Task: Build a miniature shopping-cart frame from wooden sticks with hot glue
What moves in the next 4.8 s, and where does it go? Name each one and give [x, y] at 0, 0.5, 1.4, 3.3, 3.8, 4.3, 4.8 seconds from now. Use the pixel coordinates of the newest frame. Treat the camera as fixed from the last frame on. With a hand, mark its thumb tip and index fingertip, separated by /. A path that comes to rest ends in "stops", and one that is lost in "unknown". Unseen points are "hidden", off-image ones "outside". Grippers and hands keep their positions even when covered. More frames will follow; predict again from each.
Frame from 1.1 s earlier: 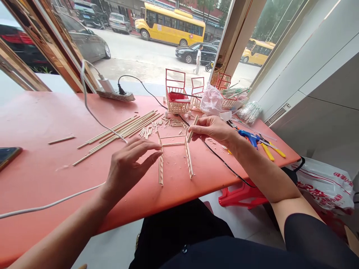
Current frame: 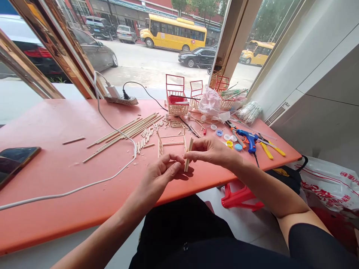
pair of short wooden sticks: [188, 155] [191, 166] [203, 186] [176, 132] [179, 130] [184, 139] [187, 139]
yellow-handled wire stripper pliers: [266, 144] [266, 144] [266, 144] [277, 147] [303, 131] [205, 132] [203, 136]
left hand: [186, 161]/[184, 165] [194, 179]/[188, 179] [199, 194]/[202, 194] [184, 135]/[179, 138] [183, 134]/[181, 137] [189, 143]/[190, 144] [189, 145]/[191, 146]
right hand: [183, 159]/[190, 162] [185, 174]/[191, 176] [199, 186]/[202, 190] [279, 152]/[279, 147] [292, 134]/[284, 134] [205, 134]/[199, 144] [203, 139]/[199, 147]

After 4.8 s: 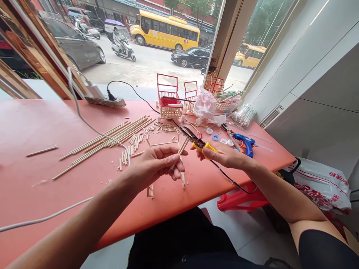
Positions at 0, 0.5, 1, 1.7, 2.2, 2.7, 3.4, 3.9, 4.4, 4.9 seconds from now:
pair of short wooden sticks: [181, 150] [181, 151] [180, 151] [180, 153] [180, 155] [180, 148] [184, 145] [185, 147] [172, 155] [174, 151]
yellow-handled wire stripper pliers: [199, 143] [200, 146] [201, 146] [200, 147] [202, 149] [194, 127] [202, 118] [200, 121] [183, 130] [195, 143]
left hand: [184, 158]/[186, 156] [186, 157]/[189, 156] [184, 157]/[188, 154] [182, 158]/[188, 153] [182, 157]/[189, 151] [185, 151]/[185, 151] [186, 156]/[185, 140] [189, 157]/[178, 149] [185, 148]/[180, 150] [182, 150]/[183, 149]
right hand: [200, 149]/[194, 156] [198, 152]/[196, 155] [196, 153]/[199, 155] [196, 158]/[198, 150] [199, 161]/[199, 150] [177, 137]/[184, 140] [185, 126]/[191, 132] [183, 129]/[186, 133] [171, 136]/[177, 141] [191, 151]/[190, 152]

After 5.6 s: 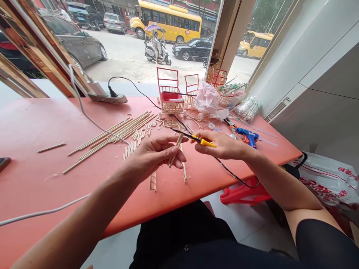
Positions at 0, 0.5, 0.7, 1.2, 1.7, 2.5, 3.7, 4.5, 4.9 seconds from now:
pair of short wooden sticks: [176, 149] [177, 152] [176, 152] [174, 151] [165, 141] [160, 135] [147, 122] [150, 127] [143, 125]
yellow-handled wire stripper pliers: [198, 139] [198, 140] [197, 141] [196, 142] [187, 131] [180, 126] [178, 123] [177, 128] [183, 121]
left hand: [182, 149]/[189, 140] [184, 152]/[191, 141] [184, 152]/[191, 142] [185, 149]/[183, 155] [175, 142]/[177, 137] [168, 135]/[172, 128] [162, 126]/[158, 121] [159, 127]/[164, 129] [155, 124]/[161, 128]
right hand: [192, 148]/[191, 144] [193, 151]/[193, 144] [192, 152]/[195, 143] [192, 152]/[195, 142] [182, 139]/[189, 134] [176, 131]/[185, 127] [171, 127]/[185, 130] [168, 134]/[181, 141] [173, 124]/[182, 134]

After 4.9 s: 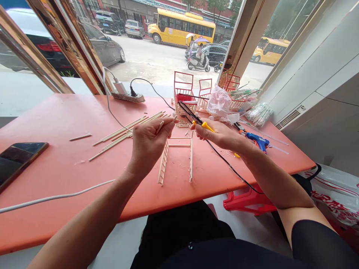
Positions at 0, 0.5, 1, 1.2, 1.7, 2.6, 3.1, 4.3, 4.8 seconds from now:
pair of short wooden sticks: [164, 123] [166, 126] [170, 128] stops
yellow-handled wire stripper pliers: [199, 123] [196, 127] [196, 129] [196, 129] [196, 130] [196, 130] [196, 130] [201, 128] [199, 132]
left hand: [175, 123]/[179, 128] [177, 126]/[175, 139] [180, 129]/[176, 142] [180, 130]/[175, 143] [180, 131]/[176, 144] [181, 129]/[181, 137] [181, 131]/[179, 141] [184, 129]/[188, 128] [186, 130]/[185, 135]
right hand: [192, 124]/[196, 134] [188, 137]/[191, 125] [190, 140]/[193, 123] [190, 141]/[192, 123] [189, 140]/[192, 125] [190, 139]/[199, 137] [190, 140]/[194, 123] [192, 136]/[198, 136] [191, 143]/[196, 135]

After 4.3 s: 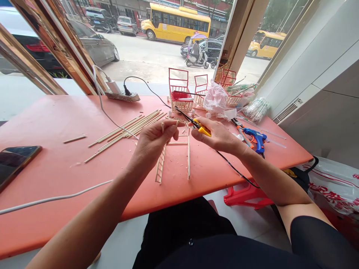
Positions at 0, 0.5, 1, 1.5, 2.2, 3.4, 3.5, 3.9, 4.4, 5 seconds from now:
yellow-handled wire stripper pliers: [196, 125] [194, 129] [197, 130] [197, 133] stops
left hand: [179, 126]/[184, 125] [180, 127]/[180, 132] [179, 130]/[175, 142] [176, 132]/[173, 143] [177, 131]/[176, 141] [179, 132]/[175, 145] [179, 132]/[175, 145] [181, 130]/[185, 134] [179, 129]/[175, 144] [180, 131]/[177, 143]
right hand: [188, 133]/[195, 133] [186, 140]/[192, 132] [190, 143]/[194, 124] [190, 146]/[194, 130] [191, 145]/[199, 136] [192, 147]/[196, 130] [192, 147]/[196, 130] [192, 145]/[196, 142] [194, 147]/[201, 133] [194, 147]/[199, 131]

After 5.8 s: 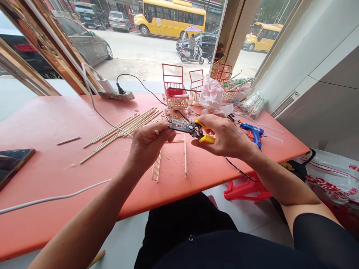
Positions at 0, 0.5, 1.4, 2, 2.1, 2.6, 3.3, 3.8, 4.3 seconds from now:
left hand: [174, 128]/[171, 142] [175, 129]/[172, 142] [176, 126]/[182, 131] [176, 127]/[170, 142] [176, 127]/[170, 142] [175, 128]/[171, 143] [176, 130]/[177, 136] [176, 130]/[175, 140] [176, 128]/[182, 133]
right hand: [189, 145]/[195, 129] [189, 145]/[195, 128] [191, 137]/[195, 136] [188, 144]/[199, 133] [189, 144]/[200, 133] [189, 146]/[199, 134] [190, 145]/[197, 128] [190, 147]/[201, 136] [189, 142]/[195, 139]

